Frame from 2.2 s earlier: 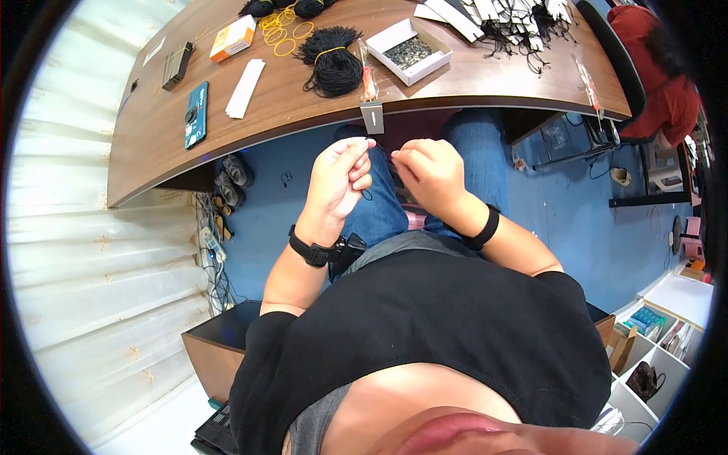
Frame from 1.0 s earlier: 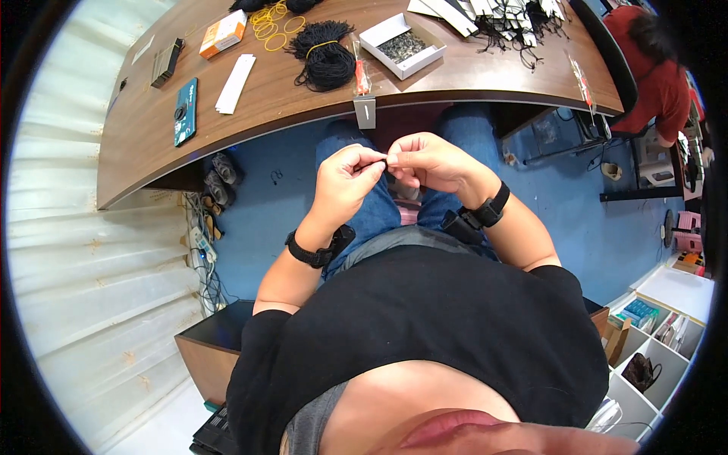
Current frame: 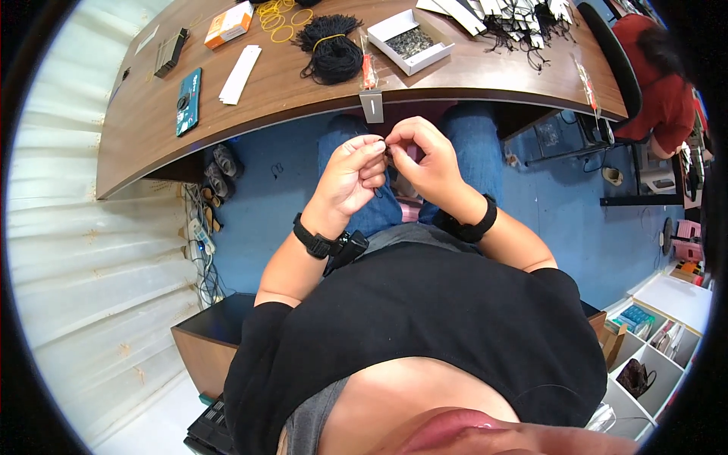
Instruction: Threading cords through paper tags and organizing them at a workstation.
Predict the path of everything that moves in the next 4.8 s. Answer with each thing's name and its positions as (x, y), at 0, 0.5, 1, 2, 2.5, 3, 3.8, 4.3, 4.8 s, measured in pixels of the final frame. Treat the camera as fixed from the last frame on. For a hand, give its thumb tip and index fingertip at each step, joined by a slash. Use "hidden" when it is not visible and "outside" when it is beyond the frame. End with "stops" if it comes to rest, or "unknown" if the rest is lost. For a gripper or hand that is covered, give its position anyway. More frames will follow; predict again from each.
black cord: (383, 142) (386, 142) (391, 145) (398, 153) (394, 149) (392, 147) (368, 143) (374, 148) (379, 139)
left hand: (376, 144)/(382, 144) (378, 146)/(383, 142) (382, 152)/(382, 144) (393, 154)/(394, 153) (381, 153)/(384, 152) (378, 154)/(382, 151) (358, 145)/(360, 149) (368, 143)/(369, 151) (368, 140)/(373, 137)
right hand: (391, 149)/(395, 141) (398, 144)/(399, 140) (402, 153)/(407, 149) (407, 158)/(406, 149) (413, 146)/(398, 140) (406, 144)/(406, 145) (414, 132)/(414, 129) (381, 152)/(380, 145) (388, 142)/(390, 135)

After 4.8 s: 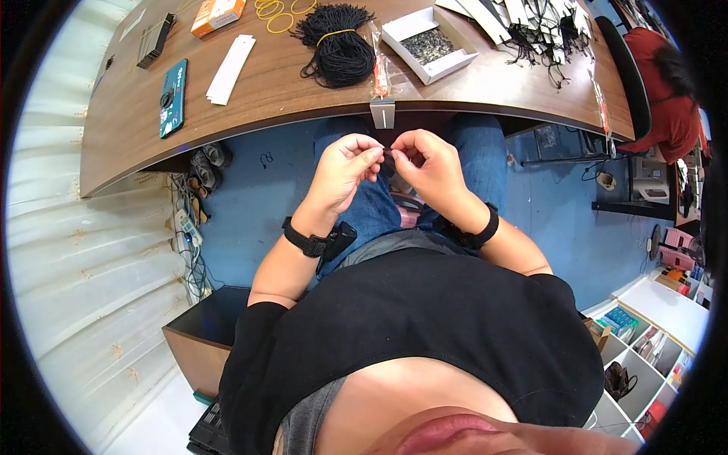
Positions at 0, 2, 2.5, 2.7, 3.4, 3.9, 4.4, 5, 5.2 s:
black cord: (387, 150) (389, 128) (389, 131) (388, 133) (381, 148) (376, 156) (378, 170) (418, 145) (409, 157)
white paper tag: (383, 115) (380, 119) (383, 126) (383, 124) (381, 145) (384, 173) (383, 181) (381, 192) (372, 186)
left hand: (375, 150)/(380, 147) (389, 139)/(388, 141) (389, 143)/(387, 145) (386, 147)/(383, 149) (369, 161)/(369, 166) (365, 152)/(374, 160) (370, 165)/(382, 163) (392, 177)/(403, 174) (383, 164)/(390, 165)
right hand: (397, 155)/(399, 147) (396, 120)/(394, 109) (395, 125)/(397, 115) (395, 133)/(399, 126) (410, 119)/(405, 125) (394, 174)/(367, 153) (381, 175)/(377, 163) (433, 146)/(432, 137) (444, 159)/(440, 153)

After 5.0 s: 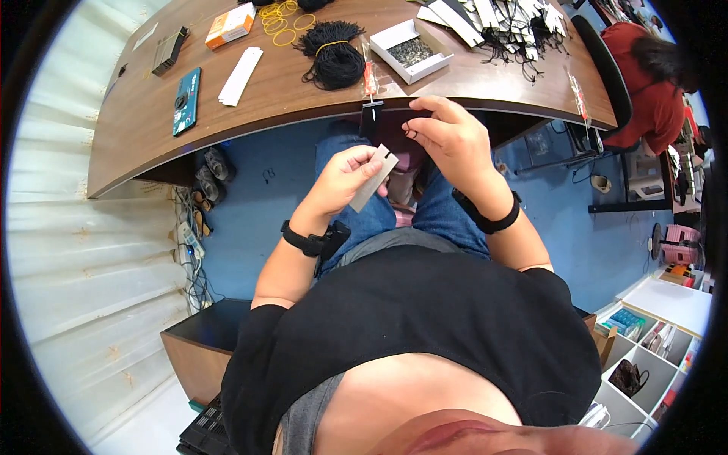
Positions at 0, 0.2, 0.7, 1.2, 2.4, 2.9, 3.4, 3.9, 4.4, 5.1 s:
black cord: (404, 134) (396, 145) (411, 163) (507, 33) hidden hidden hidden hidden hidden hidden
white paper tag: (373, 180) (365, 175) (393, 166) (482, 9) hidden hidden hidden hidden hidden hidden
white paper tag: hidden hidden hidden (241, 75) (375, 140) (372, 120) (372, 111) stops
black cord: hidden hidden hidden hidden hidden (353, 75) (351, 117) (368, 142) (372, 143) (368, 137)
left hand: (382, 164)/(393, 163) (374, 154)/(381, 157) (389, 174)/(387, 150) (240, 104)/(225, 99) (367, 136)/(365, 126) (360, 121)/(359, 119) (345, 114)/(372, 116) (353, 121)/(371, 120) (355, 124)/(368, 123) (348, 117)/(362, 117)
right hand: (416, 132)/(415, 125) (426, 142)/(422, 137) (399, 173)/(397, 160) (485, 33)/(523, 18) (376, 146)/(375, 153) (360, 76)/(363, 73) (373, 146)/(375, 143) (394, 193)/(394, 188) (409, 209)/(407, 201) (392, 186)/(400, 177)

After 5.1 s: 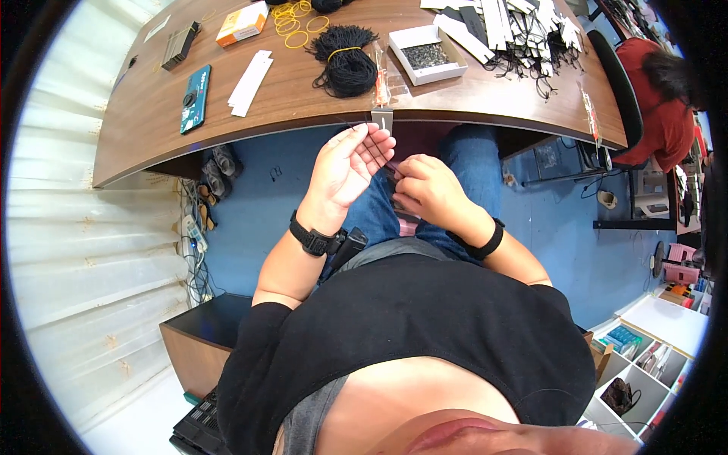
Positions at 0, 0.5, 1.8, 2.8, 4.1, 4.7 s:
black cord: (377, 148) (372, 134) (393, 144) (389, 155) (394, 166) (392, 166)
left hand: (358, 127)/(372, 128) (374, 134)/(386, 139) (386, 149)/(396, 147) (389, 160)/(395, 156) (397, 174)/(400, 189) (392, 175)/(395, 184)
right hand: (399, 198)/(407, 190) (440, 97)/(441, 89) (405, 137)/(393, 115) (393, 160)/(385, 137) (407, 170)/(389, 150) (402, 176)/(404, 161)

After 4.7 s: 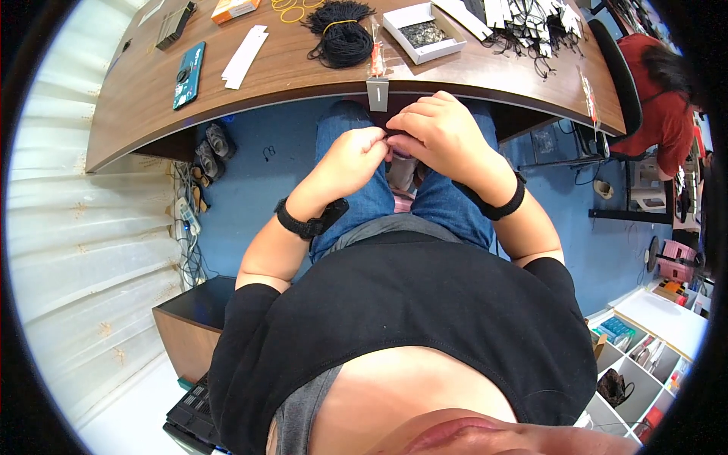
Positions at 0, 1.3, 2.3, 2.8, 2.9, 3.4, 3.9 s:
black cord: (387, 135) (381, 129) (383, 155) (391, 149) (386, 145) (391, 144) (391, 133)
left hand: (386, 145)/(390, 155) (367, 119)/(365, 133) (385, 158)/(387, 154) (390, 153)/(391, 149) (390, 151)/(389, 144) (387, 145)/(389, 145) (382, 137)/(387, 133)
right hand: (397, 144)/(399, 129) (405, 144)/(407, 139) (397, 161)/(398, 155) (400, 147)/(406, 162) (396, 145)/(401, 158) (390, 150)/(393, 150) (402, 142)/(404, 134)

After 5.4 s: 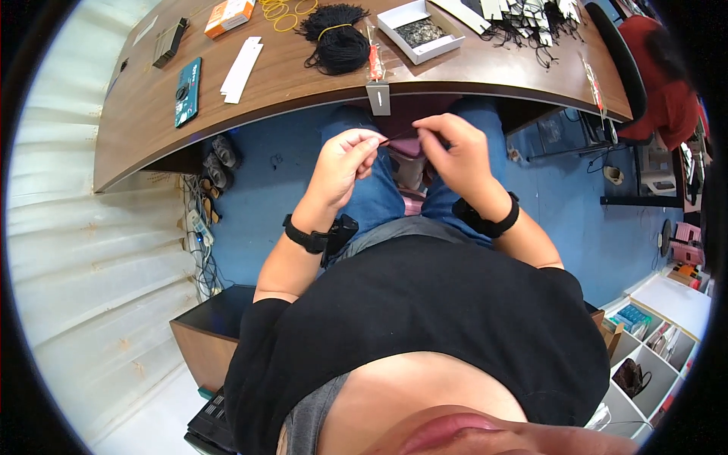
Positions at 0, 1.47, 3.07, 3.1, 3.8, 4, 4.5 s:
white paper tag: (379, 99) (379, 99) (377, 119) (377, 124) (391, 121) (397, 129) hidden
black cord: (389, 141) (378, 115) (380, 126) (380, 127) (382, 127) (383, 137) (368, 130)
left hand: (376, 141)/(383, 143) (379, 126)/(379, 105) (379, 129)/(386, 132) (379, 129)/(386, 132) (362, 138)/(367, 145) (363, 139)/(367, 146) (364, 128)/(378, 131)
right hand: (425, 133)/(420, 125) (387, 121)/(391, 116) (390, 123)/(387, 113) (389, 127)/(386, 117) (417, 98)/(411, 101) (423, 108)/(399, 98) (402, 154)/(372, 117)

